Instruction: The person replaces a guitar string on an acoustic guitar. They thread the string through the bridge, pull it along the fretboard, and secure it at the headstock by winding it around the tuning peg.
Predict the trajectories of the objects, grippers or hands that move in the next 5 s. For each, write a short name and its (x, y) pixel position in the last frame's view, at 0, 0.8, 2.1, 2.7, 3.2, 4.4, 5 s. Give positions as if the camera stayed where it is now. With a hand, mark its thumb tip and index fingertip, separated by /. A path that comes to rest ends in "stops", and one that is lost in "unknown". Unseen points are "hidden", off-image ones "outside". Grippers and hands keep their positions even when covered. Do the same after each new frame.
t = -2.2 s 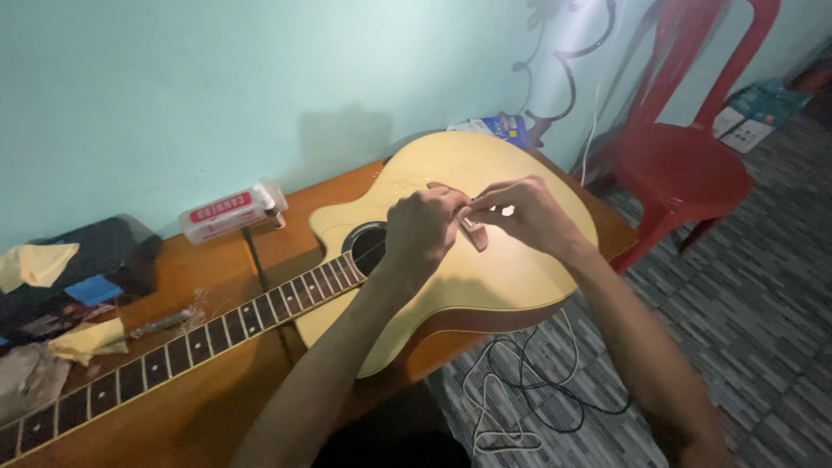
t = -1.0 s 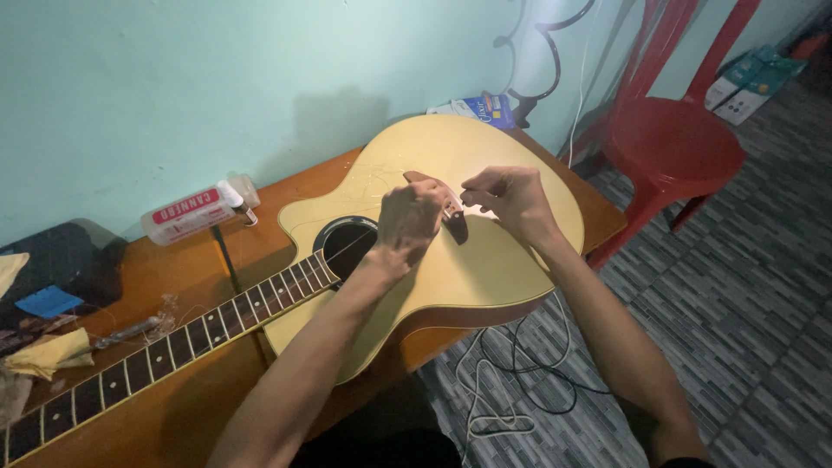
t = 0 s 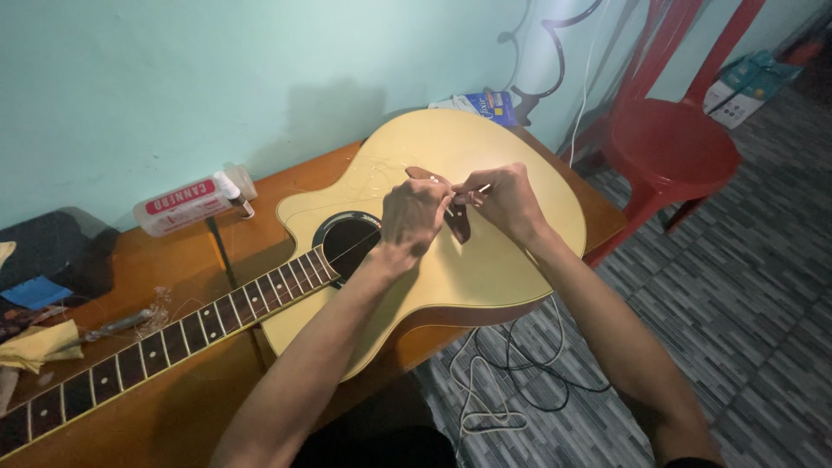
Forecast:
thin metal guitar string: (451, 196) (453, 196) (446, 203) (454, 214) (438, 211) (346, 250) (259, 336)
left hand: (447, 198)/(447, 205) (448, 197)/(447, 206) (437, 201)/(439, 209) (445, 213)/(442, 218) (417, 226)/(427, 228) (196, 308)/(205, 339) outside
right hand: (464, 194)/(453, 191) (473, 190)/(457, 185) (466, 211)/(457, 216) (470, 223)/(459, 221) (481, 211)/(460, 199) (478, 216)/(460, 204) (477, 218)/(463, 200)

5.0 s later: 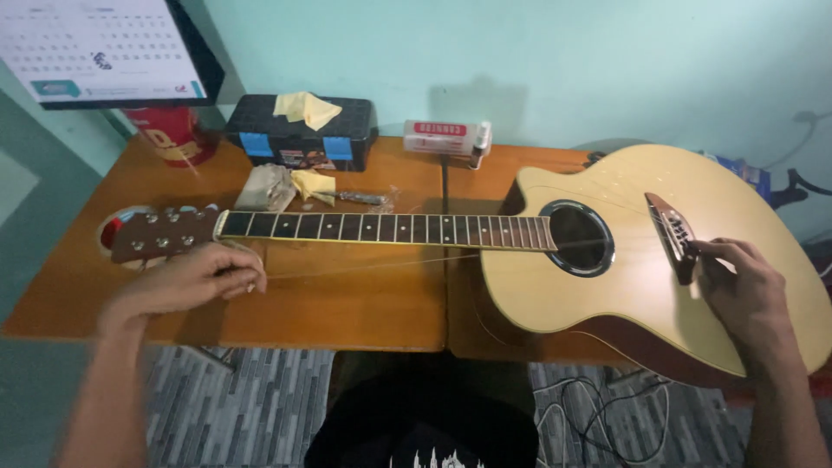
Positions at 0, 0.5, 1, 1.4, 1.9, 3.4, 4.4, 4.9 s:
acoustic guitar: (562, 235) (562, 235) (561, 232) (562, 232) (574, 239) (669, 260) (666, 260) (650, 258)
thin metal guitar string: (435, 261) (409, 242) (401, 238) (401, 238) (401, 238) (401, 238) (401, 238) (501, 257)
roll of beige tape: (127, 237) (127, 237) (127, 237) (134, 234) (141, 239) (226, 248) (220, 254) (216, 246)
left hand: (253, 280)/(264, 300) (230, 254)/(224, 224) (211, 243)/(211, 224) (120, 220)/(106, 219) (132, 224)/(138, 238) (190, 234)/(214, 248) (190, 255)/(200, 247) (374, 270)/(386, 246)
right hand: (703, 269)/(698, 246) (613, 273)/(618, 225) (419, 251)/(415, 201) (414, 248)/(407, 206) (436, 251)/(425, 211) (542, 268)/(524, 227) (519, 276)/(504, 231) (512, 261)/(498, 257)

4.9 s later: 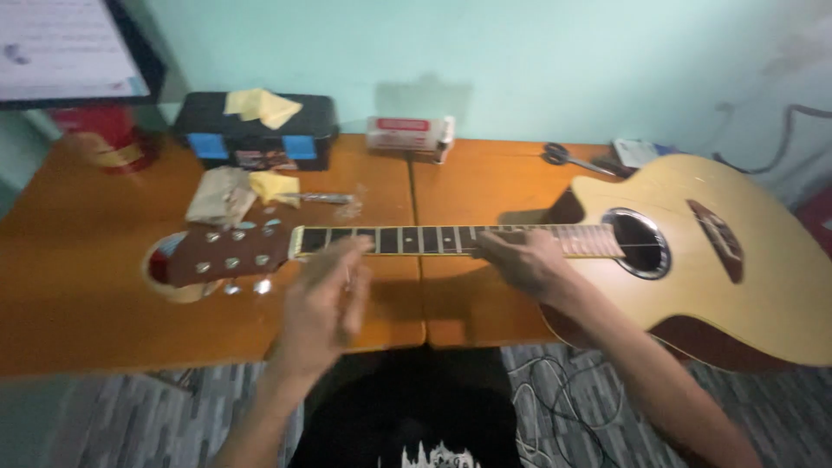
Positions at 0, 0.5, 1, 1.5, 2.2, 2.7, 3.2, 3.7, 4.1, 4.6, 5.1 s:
thin metal guitar string: (474, 251) (428, 255) (388, 247) (384, 238) (381, 233) (379, 227) (379, 228) (380, 230) (388, 231) (394, 232) (403, 235)
left hand: (358, 274)/(369, 248) (352, 263)/(370, 264) (225, 274)/(236, 289) (176, 263)/(195, 264) (219, 262)/(229, 244) (224, 227)/(230, 211) (233, 225)/(239, 209) (234, 238)/(238, 226) (243, 258)/(242, 252) (258, 259)/(263, 270) (306, 285)/(309, 300)
right hand: (487, 254)/(474, 251) (447, 260)/(440, 253) (337, 255)/(331, 256) (295, 244)/(281, 245) (203, 238)/(203, 234) (238, 203)/(233, 199) (241, 205)/(237, 199) (241, 207)/(235, 203) (261, 212)/(256, 208) (261, 218)/(257, 212) (259, 234)/(264, 235)

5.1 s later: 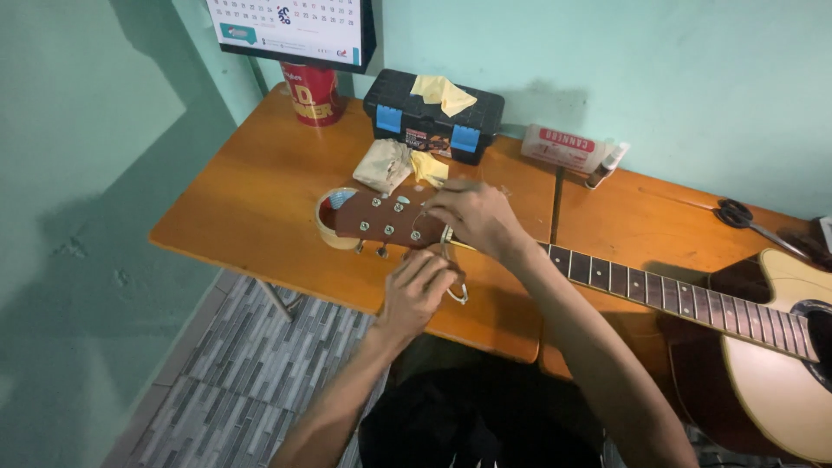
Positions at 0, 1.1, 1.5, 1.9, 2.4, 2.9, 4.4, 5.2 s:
thin metal guitar string: (546, 251) (537, 251) (542, 253) (546, 255) (556, 258) (543, 252) (622, 280) (707, 302)
left hand: (454, 269)/(451, 283) (416, 242)/(410, 233) (429, 239)/(426, 241) (417, 240)/(424, 245) (420, 239)/(428, 246) (420, 235)/(430, 244) (407, 231)/(408, 229) (620, 258)/(626, 254)
right hand: (429, 210)/(430, 212) (413, 219)/(413, 222) (437, 221)/(429, 206) (436, 228)/(426, 204) (473, 238)/(476, 238) (426, 215)/(425, 219) (507, 229)/(492, 213) outside

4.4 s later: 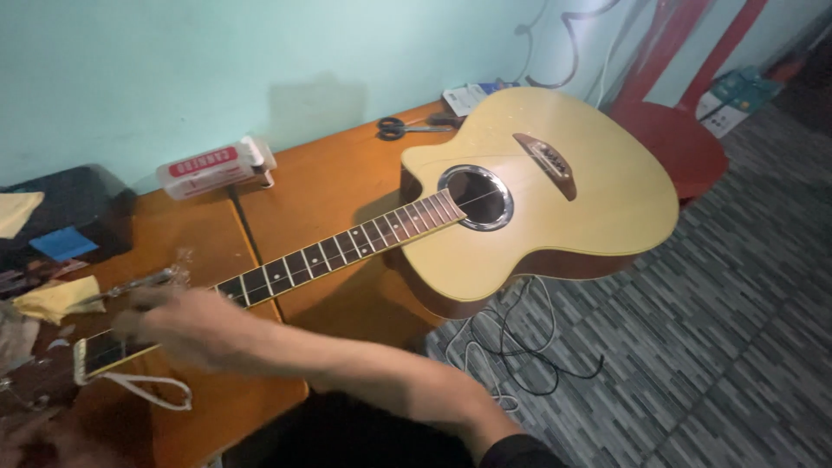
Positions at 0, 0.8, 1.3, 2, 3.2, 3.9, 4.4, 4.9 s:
thin metal guitar string: (306, 269) (365, 242) (379, 235) (392, 225) (394, 227) (409, 223) stops
left hand: (56, 403)/(61, 396) (268, 266)/(270, 259) (345, 268)/(342, 251) (385, 238)/(387, 221) (368, 237)/(377, 235) (367, 236)/(380, 238) (372, 243)/(381, 245) (374, 242)/(380, 243)
right hand: (127, 333)/(104, 326) (563, 156)/(557, 152) (502, 184)/(499, 191) (406, 218)/(402, 223) (417, 219)/(416, 217) (484, 209)/(471, 201) (564, 167)/(551, 150) (554, 171)/(549, 152)

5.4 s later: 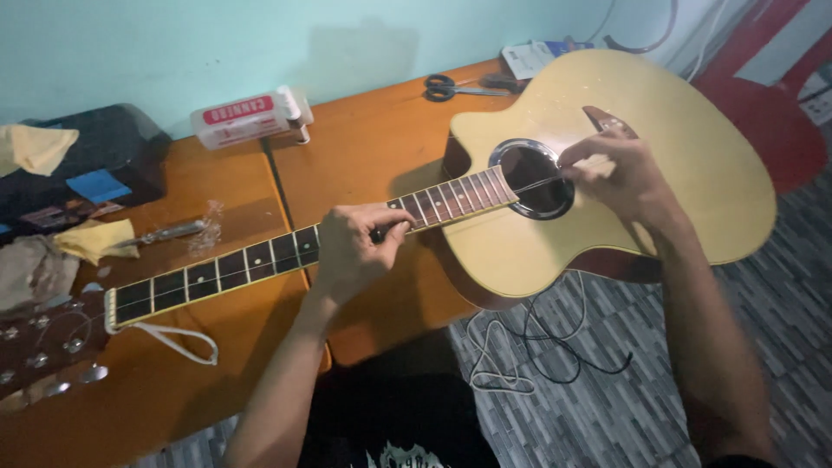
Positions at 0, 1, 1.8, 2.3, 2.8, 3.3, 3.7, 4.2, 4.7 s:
thin metal guitar string: (449, 207) (359, 234) (227, 220) (147, 260) (122, 298) (220, 282) (207, 282) (213, 283) (231, 272)
left hand: (407, 224)/(415, 223) (294, 254)/(303, 254) (113, 238)/(145, 223) outside/(4, 292) (9, 346)/(8, 331) (81, 383)/(88, 390) (79, 375)/(124, 374) (81, 377)/(122, 382) (77, 375)/(122, 371)
right hand: (566, 177)/(559, 166) (433, 212)/(423, 206) (279, 228)/(275, 218) (170, 247)/(164, 245) (71, 321)/(82, 303) (86, 320)/(95, 317) (69, 338)/(80, 338) (64, 336)/(68, 329) (82, 318)/(88, 309)

